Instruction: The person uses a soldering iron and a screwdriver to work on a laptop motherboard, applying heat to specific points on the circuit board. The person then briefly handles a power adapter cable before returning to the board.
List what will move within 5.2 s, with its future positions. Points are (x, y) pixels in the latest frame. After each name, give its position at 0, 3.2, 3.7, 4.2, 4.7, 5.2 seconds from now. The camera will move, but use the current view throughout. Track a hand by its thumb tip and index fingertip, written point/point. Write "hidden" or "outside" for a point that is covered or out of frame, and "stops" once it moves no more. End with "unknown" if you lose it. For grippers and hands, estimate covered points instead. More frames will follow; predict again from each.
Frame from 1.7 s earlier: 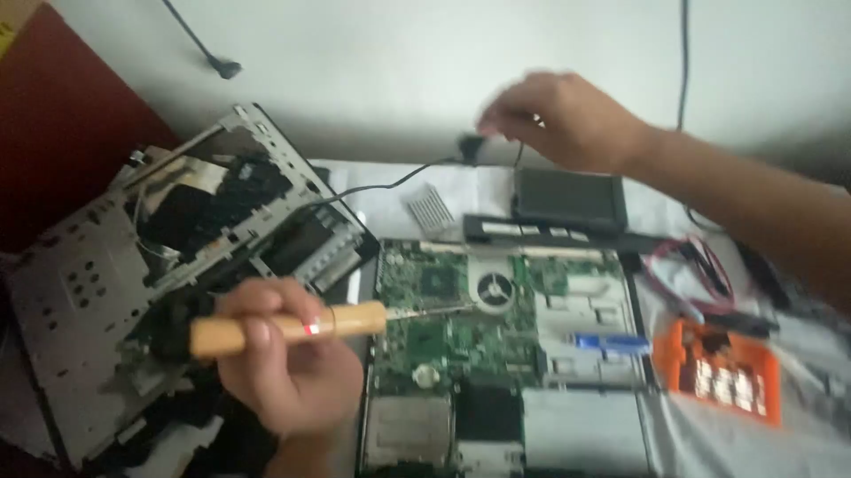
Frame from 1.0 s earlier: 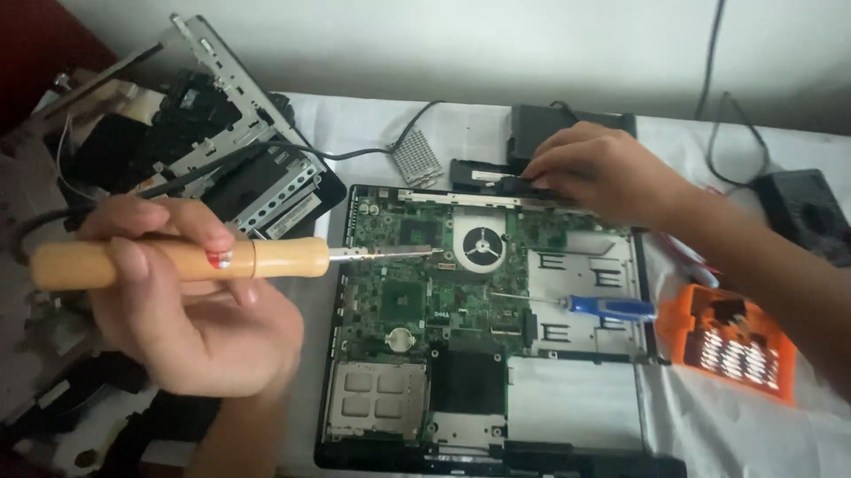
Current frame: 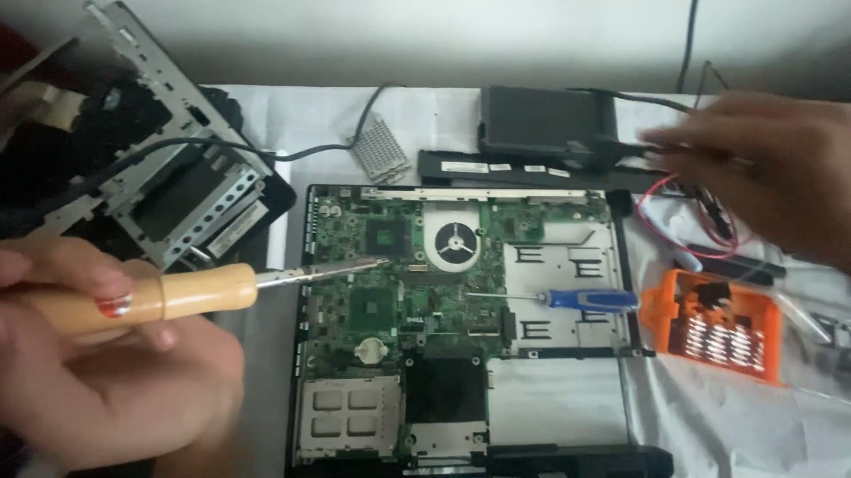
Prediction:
wooden-handled soldering iron: (173, 295) hidden hidden (297, 270) (299, 257) (281, 268)
blue-handled screwdriver: (569, 300) (585, 268) (587, 271) (604, 248) (621, 243) (592, 224)
black power cable with plug: (625, 149) (692, 137) stops
right hand: (665, 167)/(644, 133) (621, 320)/(614, 285) (621, 304)/(614, 286) (631, 282)/(633, 267) (642, 288)/(651, 265) (552, 258)/(536, 234)

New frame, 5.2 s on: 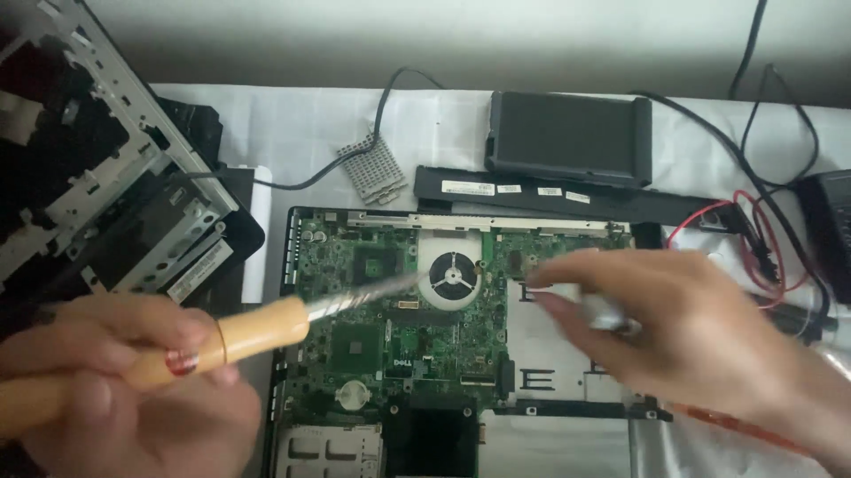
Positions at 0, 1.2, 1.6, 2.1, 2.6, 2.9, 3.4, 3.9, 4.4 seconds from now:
wooden-handled soldering iron: (233, 336) (228, 356) (247, 354) (298, 245) (343, 258) (349, 259) (351, 266) (355, 266) (360, 268)
blue-handled screwdriver: (601, 312) (560, 253) (692, 249) (803, 311) (678, 272) (662, 275) (670, 278) (664, 277) (662, 282)
left hand: (116, 363)/(140, 362) (170, 375)/(176, 359) (178, 378)/(188, 402) (166, 267)/(217, 261) (262, 275)/(294, 263) (271, 274)/(297, 278) (279, 280)/(305, 285) (288, 275)/(316, 262) (296, 270)/(328, 267)
right hand: (556, 316)/(538, 285) (529, 265)/(521, 254) (627, 263)/(611, 242) outside/(799, 265) (703, 254)/(665, 264) (675, 267)/(646, 264) (688, 259)/(657, 272) (683, 256)/(656, 273) (680, 264)/(655, 275)

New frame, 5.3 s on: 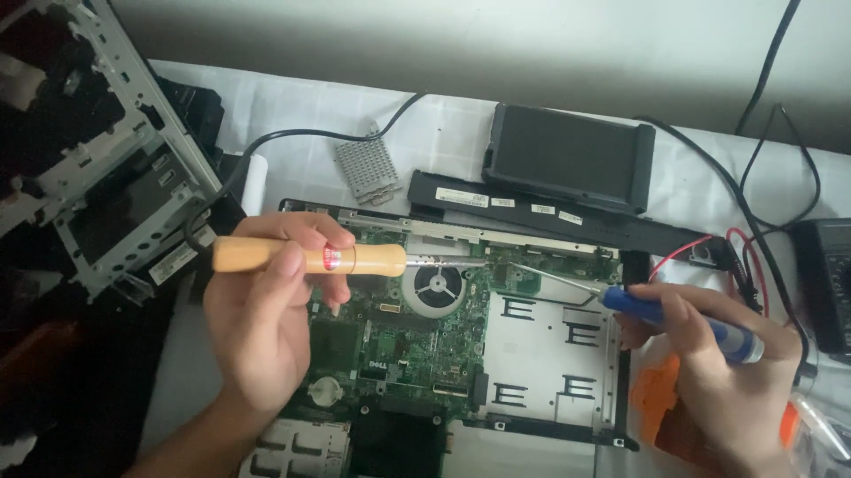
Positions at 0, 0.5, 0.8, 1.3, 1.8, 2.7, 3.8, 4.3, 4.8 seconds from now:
right hand: (664, 293)/(636, 296) (659, 312)/(633, 308) (661, 309)/(637, 306) (657, 308)/(635, 307) (658, 311)/(636, 303) (653, 315)/(633, 301) (657, 323)/(635, 306) (663, 317)/(639, 308) (654, 326)/(634, 310)

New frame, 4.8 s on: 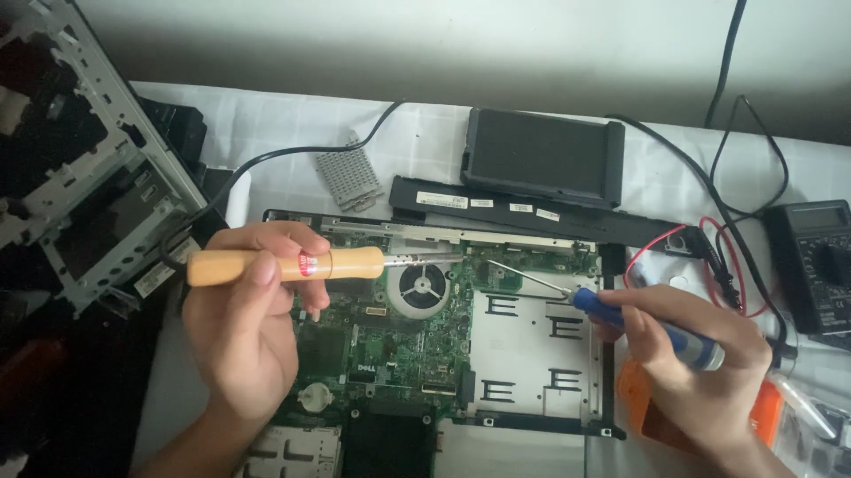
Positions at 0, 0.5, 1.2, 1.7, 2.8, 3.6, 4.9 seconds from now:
wooden-handled soldering iron: (327, 263) (326, 264) (325, 263) (316, 268) (340, 267) stops
blue-handled screwdriver: (612, 312) (608, 315) (603, 319) (619, 325) (632, 311) (624, 312) (622, 312)
left hand: (265, 265)/(293, 262) (264, 264)/(292, 263) (264, 265)/(293, 262) (247, 271)/(280, 266) (274, 274)/(301, 265) (279, 275)/(308, 267) (285, 275)/(313, 266)
right hand: (627, 314)/(610, 300) (624, 319)/(612, 304) (613, 324)/(601, 306) (643, 318)/(621, 310) (656, 297)/(629, 300) (645, 305)/(621, 302) (643, 307)/(620, 305)

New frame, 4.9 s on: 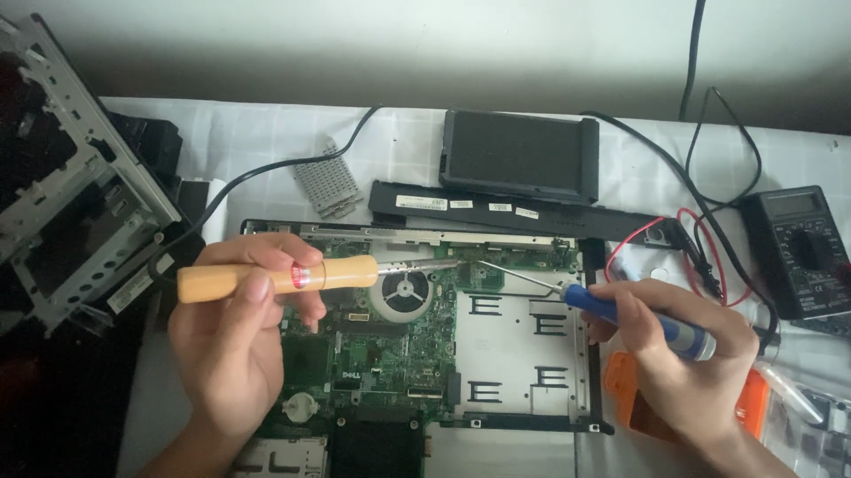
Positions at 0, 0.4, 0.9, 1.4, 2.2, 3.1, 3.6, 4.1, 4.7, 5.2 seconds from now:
wooden-handled soldering iron: (322, 274) (319, 275) (320, 274) (322, 275) (311, 274) (260, 281) (270, 288) (278, 292) (284, 291) (268, 289)
blue-handled screwdriver: (601, 305) (599, 305) (598, 307) (599, 306) (645, 292) (662, 274) (640, 271) (591, 300) (593, 304) (583, 284)
left hand: (258, 283)/(287, 273) (252, 284)/(282, 305) (256, 284)/(289, 281) (261, 281)/(288, 275) (242, 285)/(273, 273) (170, 310)/(174, 289) (162, 310)/(196, 307) (184, 307)/(203, 300) (198, 304)/(219, 293) (177, 304)/(205, 294)
right hand: (621, 300)/(599, 299) (619, 302)/(599, 296) (620, 300)/(598, 300) (619, 299)/(598, 302) (682, 280)/(649, 283) (712, 257)/(670, 274) (662, 285)/(652, 274) (606, 299)/(605, 290) (610, 293)/(603, 297) (587, 297)/(593, 281)

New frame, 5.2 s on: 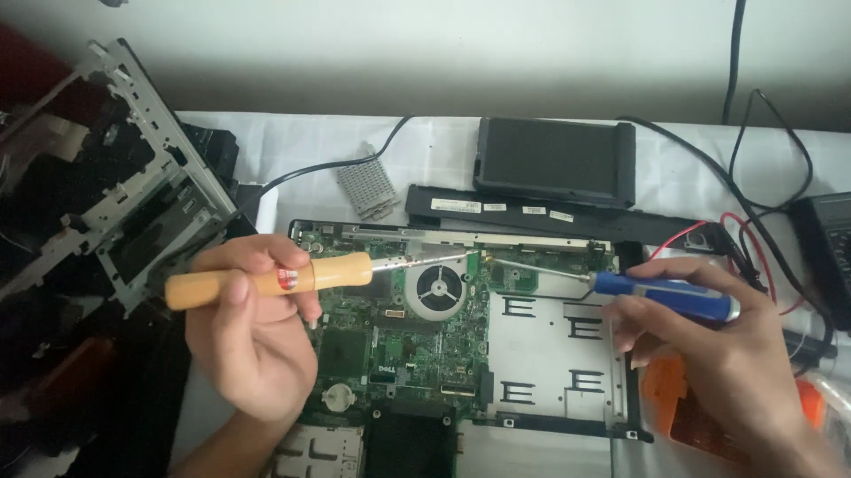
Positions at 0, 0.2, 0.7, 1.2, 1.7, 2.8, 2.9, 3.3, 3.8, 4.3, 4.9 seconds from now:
wooden-handled soldering iron: (319, 275) (327, 279) (343, 280) (354, 275) stops
left hand: (243, 284)/(265, 277) (252, 286)/(270, 280) (277, 283)/(302, 277) (294, 278)/(318, 275) (289, 276)/(309, 273) (293, 273)/(315, 272) (293, 273)/(316, 271) (281, 275)/(305, 274) (292, 274)/(316, 275) (286, 277)/(307, 275) (288, 274)/(309, 280)
right hand: (624, 296)/(631, 281) (630, 289)/(635, 291) (637, 282)/(637, 292) (632, 287)/(632, 288) (631, 286)/(632, 291) (631, 284)/(630, 291) (631, 283)/(631, 291) (638, 279)/(636, 292) (633, 283)/(627, 290) (639, 275)/(635, 290) (642, 274)/(640, 293)

